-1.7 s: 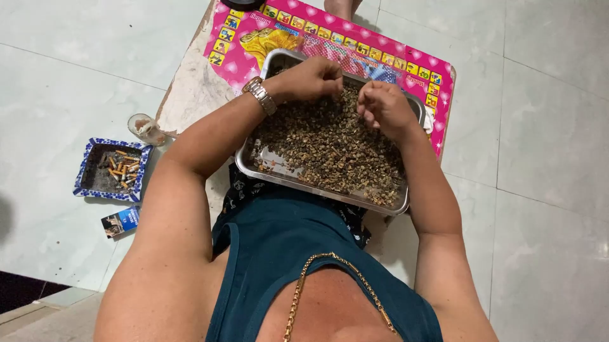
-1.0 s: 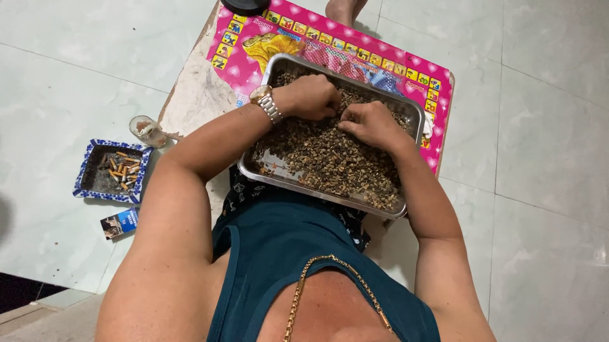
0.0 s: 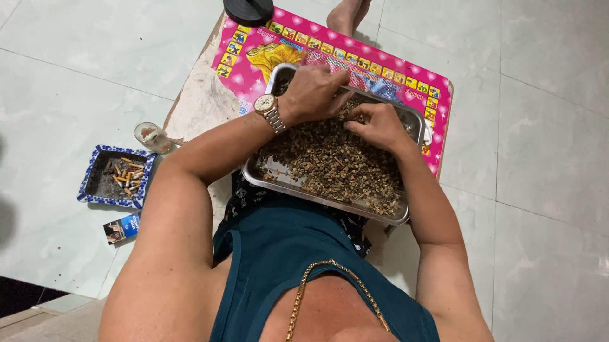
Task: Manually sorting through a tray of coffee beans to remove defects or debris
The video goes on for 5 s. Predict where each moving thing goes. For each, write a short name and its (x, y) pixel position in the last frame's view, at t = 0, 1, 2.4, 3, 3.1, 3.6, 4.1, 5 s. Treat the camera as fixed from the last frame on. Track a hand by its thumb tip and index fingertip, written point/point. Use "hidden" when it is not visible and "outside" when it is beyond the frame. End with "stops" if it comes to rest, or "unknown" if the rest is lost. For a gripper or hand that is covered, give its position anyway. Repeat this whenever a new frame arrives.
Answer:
left hand: (347, 91)/(340, 86) (331, 123)/(330, 123) (330, 115)/(335, 113) (330, 126)/(330, 119) (329, 125)/(329, 119) (339, 103)/(337, 108) (334, 118)/(333, 110) (333, 91)/(337, 89)
right hand: (351, 128)/(350, 120) (345, 134)/(348, 130) (347, 121)/(347, 119) (346, 129)/(347, 127) (345, 132)/(345, 129) (347, 127)/(346, 128) (355, 117)/(360, 127) (358, 105)/(363, 121)

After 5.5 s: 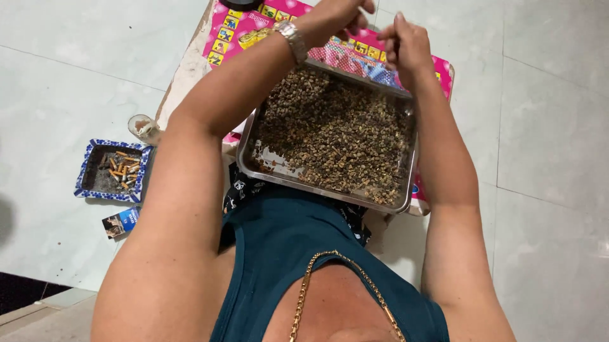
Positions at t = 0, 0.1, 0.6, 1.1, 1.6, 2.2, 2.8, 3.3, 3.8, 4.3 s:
left hand: outside/(375, 15) outside/(374, 16) (311, 131)/(312, 124) (330, 110)/(331, 111) (325, 78)/(326, 90) (331, 118)/(331, 115) (326, 118)/(327, 113) (336, 101)/(326, 98) (334, 106)/(325, 99) (330, 109)/(324, 102)
right hand: (398, 14)/(381, 38) (390, 12)/(367, 30) (335, 143)/(337, 126) (341, 113)/(337, 110) (350, 102)/(345, 107) (338, 125)/(340, 121) (340, 128)/(341, 118) (340, 121)/(344, 119) (343, 112)/(350, 115) (345, 112)/(354, 115)

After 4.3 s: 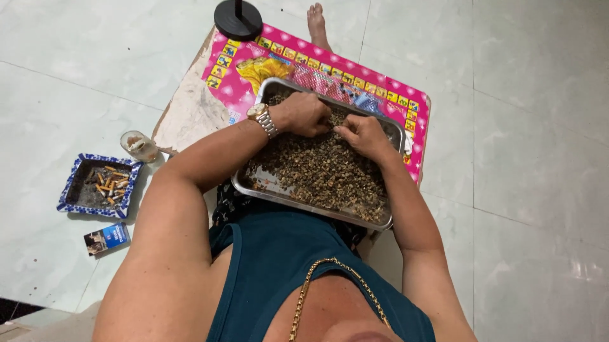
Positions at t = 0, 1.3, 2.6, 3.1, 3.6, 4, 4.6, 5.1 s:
left hand: (324, 130)/(318, 123) (323, 126)/(320, 120) (320, 128)/(317, 127) (317, 142)/(315, 139) (324, 134)/(321, 131) (325, 122)/(325, 126) (333, 113)/(327, 117) (332, 95)/(332, 99)
right hand: (339, 132)/(346, 136) (341, 128)/(348, 134) (337, 138)/(339, 136) (334, 154)/(335, 150) (335, 147)/(338, 145) (350, 115)/(351, 131) (360, 108)/(360, 120) (359, 107)/(356, 99)

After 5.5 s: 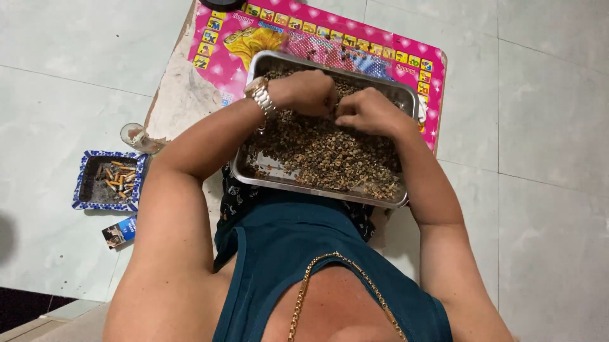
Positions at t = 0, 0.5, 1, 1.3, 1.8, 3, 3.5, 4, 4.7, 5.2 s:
left hand: (322, 113)/(322, 113) (337, 81)/(332, 88) (330, 94)/(328, 94) (342, 77)/(333, 85) (334, 81)/(329, 88) (329, 106)/(332, 102) (336, 70)/(325, 77) (327, 107)/(326, 105) (339, 82)/(333, 87) (345, 64)/(322, 77)
right hand: (339, 124)/(342, 121) (354, 95)/(350, 99) (353, 88)/(365, 100) (344, 118)/(345, 102) (359, 86)/(356, 91) (349, 93)/(351, 97) (343, 110)/(343, 101) (347, 102)/(351, 106) (352, 84)/(366, 99) (365, 72)/(371, 90)

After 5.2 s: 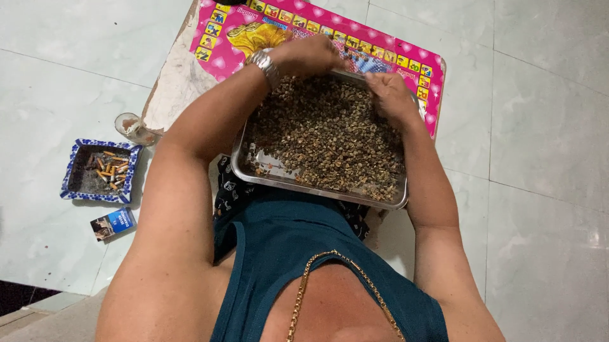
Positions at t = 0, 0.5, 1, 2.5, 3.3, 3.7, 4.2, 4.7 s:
left hand: (350, 65)/(327, 76) (359, 44)/(358, 49) (333, 88)/(330, 79) (327, 122)/(328, 117) (325, 115)/(329, 107) (334, 91)/(332, 96) (329, 116)/(332, 111) (341, 89)/(336, 96)
right hand: (370, 75)/(375, 93) (384, 62)/(387, 84) (373, 29)/(372, 30) (344, 128)/(343, 115) (341, 126)/(342, 112) (350, 106)/(352, 109) (341, 126)/(341, 115) (362, 93)/(362, 100)

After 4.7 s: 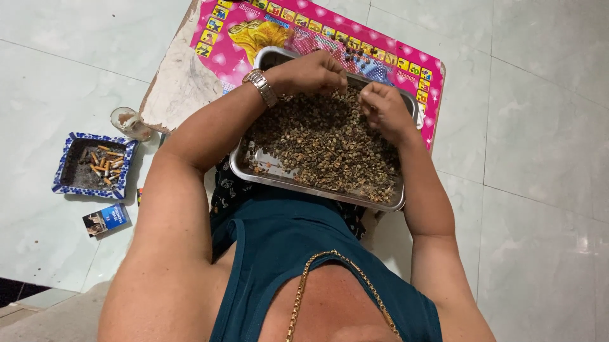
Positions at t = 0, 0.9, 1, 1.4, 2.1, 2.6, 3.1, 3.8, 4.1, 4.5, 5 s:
left hand: (343, 88)/(339, 95) (337, 100)/(332, 100) (344, 85)/(333, 92) (331, 118)/(333, 113) (340, 93)/(337, 96) (329, 118)/(329, 112) (344, 92)/(329, 93) (340, 91)/(337, 97) (329, 110)/(328, 106) (324, 114)/(323, 111) (336, 95)/(331, 98)
right hand: (364, 93)/(364, 100) (353, 107)/(354, 111) (362, 101)/(363, 106) (342, 125)/(343, 111) (369, 90)/(365, 95) (343, 126)/(343, 118) (361, 111)/(356, 115) (353, 101)/(353, 105) (354, 98)/(360, 106) (339, 121)/(340, 117) (369, 94)/(363, 91)

